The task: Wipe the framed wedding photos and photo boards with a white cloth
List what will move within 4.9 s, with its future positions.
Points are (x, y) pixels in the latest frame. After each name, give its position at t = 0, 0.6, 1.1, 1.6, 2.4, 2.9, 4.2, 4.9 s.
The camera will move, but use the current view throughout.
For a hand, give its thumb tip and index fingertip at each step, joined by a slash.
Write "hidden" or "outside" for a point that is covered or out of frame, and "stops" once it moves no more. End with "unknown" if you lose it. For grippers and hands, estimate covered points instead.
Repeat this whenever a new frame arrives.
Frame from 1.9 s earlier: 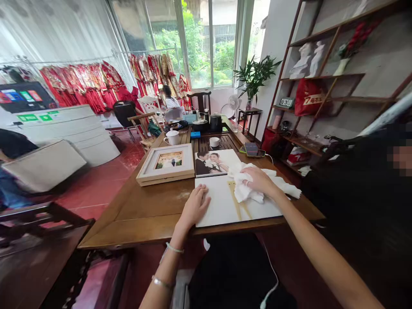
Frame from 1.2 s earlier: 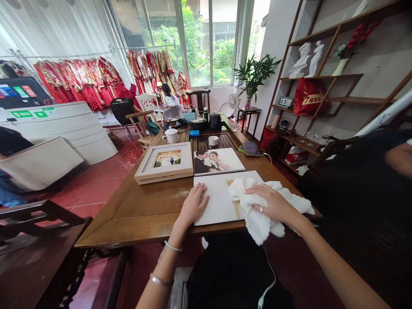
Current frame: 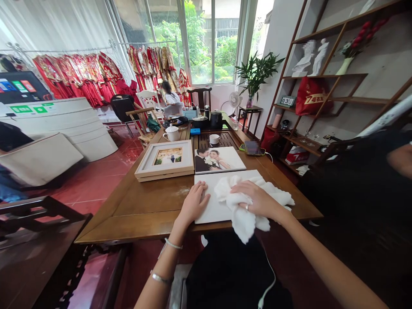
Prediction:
white cloth: (250, 203) (235, 194) (230, 196) (226, 200) (224, 201) (249, 205) (272, 186) (269, 192)
left hand: (208, 195)/(209, 190) (207, 195)/(210, 191) (206, 195)/(209, 189) (199, 190)/(206, 187) (198, 184)/(198, 174) (208, 195)/(208, 187) (207, 194)/(198, 182) (204, 203)/(200, 196)
right hand: (241, 203)/(231, 197) (224, 197)/(217, 191) (216, 195)/(213, 187) (212, 205)/(208, 187) (202, 211)/(201, 194) (241, 208)/(228, 191) (266, 186)/(257, 180) (265, 196)/(257, 191)

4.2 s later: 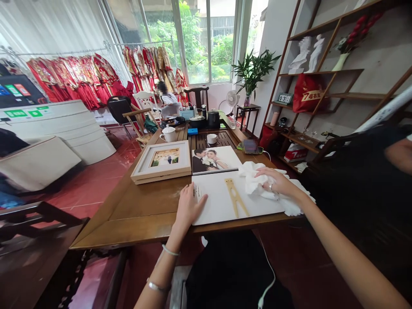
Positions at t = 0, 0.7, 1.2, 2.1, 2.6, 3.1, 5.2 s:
white cloth: (270, 185) (267, 191) (280, 197) stops
dark wedding photo board with white back: (234, 197) (232, 202) (175, 192) (237, 147) (224, 156) (221, 155) (219, 156)
left hand: (205, 195)/(196, 183) (201, 204)/(198, 197) (168, 201)/(153, 180) (219, 171)/(216, 171) (205, 189)/(206, 178) (205, 171)/(212, 166) unknown
right hand: (265, 185)/(256, 179) (263, 196)/(255, 190) (239, 222)/(236, 180) (245, 150)/(254, 143) (233, 156)/(239, 154) (226, 160)/(227, 155) (252, 158)/(251, 155)

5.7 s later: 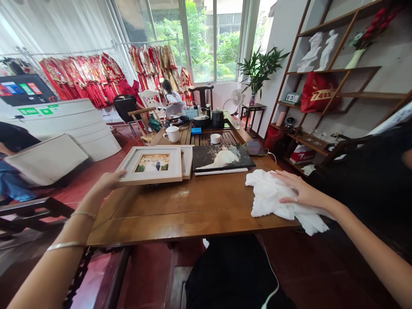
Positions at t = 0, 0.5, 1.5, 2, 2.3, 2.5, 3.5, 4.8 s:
white cloth: (281, 197) (282, 200) (288, 214) (281, 196) (275, 196) (271, 196) (252, 195) (241, 189)
framed wedding photo with golden backdrop: hidden (156, 176) (228, 207) (231, 197) (231, 196) stops
right hand: (277, 197)/(271, 174) (278, 200)/(274, 184) (284, 199)/(282, 195) (277, 178)/(270, 175) unknown

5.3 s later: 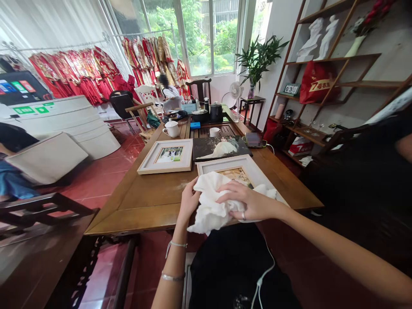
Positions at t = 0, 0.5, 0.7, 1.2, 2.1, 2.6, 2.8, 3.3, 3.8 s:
white cloth: (222, 201) (240, 176) (232, 181) (253, 188) (228, 203) (251, 175) (222, 175) (220, 206) (275, 193)
right hand: (229, 215)/(217, 206) (232, 170)/(226, 164) (212, 192)/(207, 179) (251, 197)/(240, 187) (234, 215)/(222, 210) (236, 168)/(231, 162) (213, 172)/(211, 159) (228, 213)/(209, 203) (271, 187)/(259, 184)

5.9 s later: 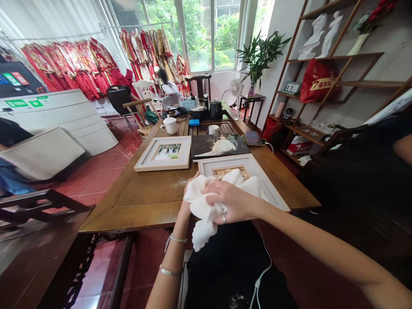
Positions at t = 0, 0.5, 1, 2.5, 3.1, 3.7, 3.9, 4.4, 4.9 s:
white cloth: (218, 201) (268, 184) (255, 167) (251, 187) (260, 168) (264, 195) (269, 187) (254, 167) (262, 183)
right hand: (213, 221)/(211, 210) (263, 195)/(256, 189) (233, 164)/(228, 155) (241, 194)/(230, 189) (243, 162)/(237, 157) (260, 201)/(247, 196) (255, 183)/(247, 176) (243, 155)/(240, 150) (251, 182)/(245, 176)

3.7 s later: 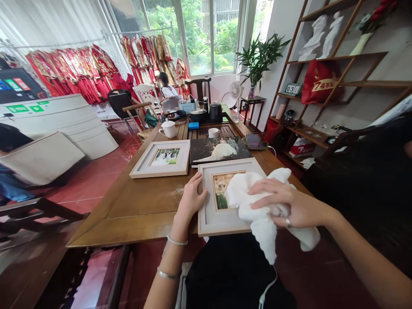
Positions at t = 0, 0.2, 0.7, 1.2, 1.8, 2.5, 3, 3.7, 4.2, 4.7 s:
white cloth: (269, 206) (274, 196) (257, 173) (267, 192) (261, 208) (250, 176) (256, 218) (256, 187) (243, 210) (234, 176)
right hand: (265, 214)/(250, 208) (259, 191)/(249, 183) (245, 161)/(241, 155) (254, 191)/(247, 184) (248, 217)/(236, 211) (233, 170)/(227, 164) (255, 227)/(238, 226) (232, 172)/(226, 167) (244, 218)/(229, 223) (220, 170)/(213, 170)

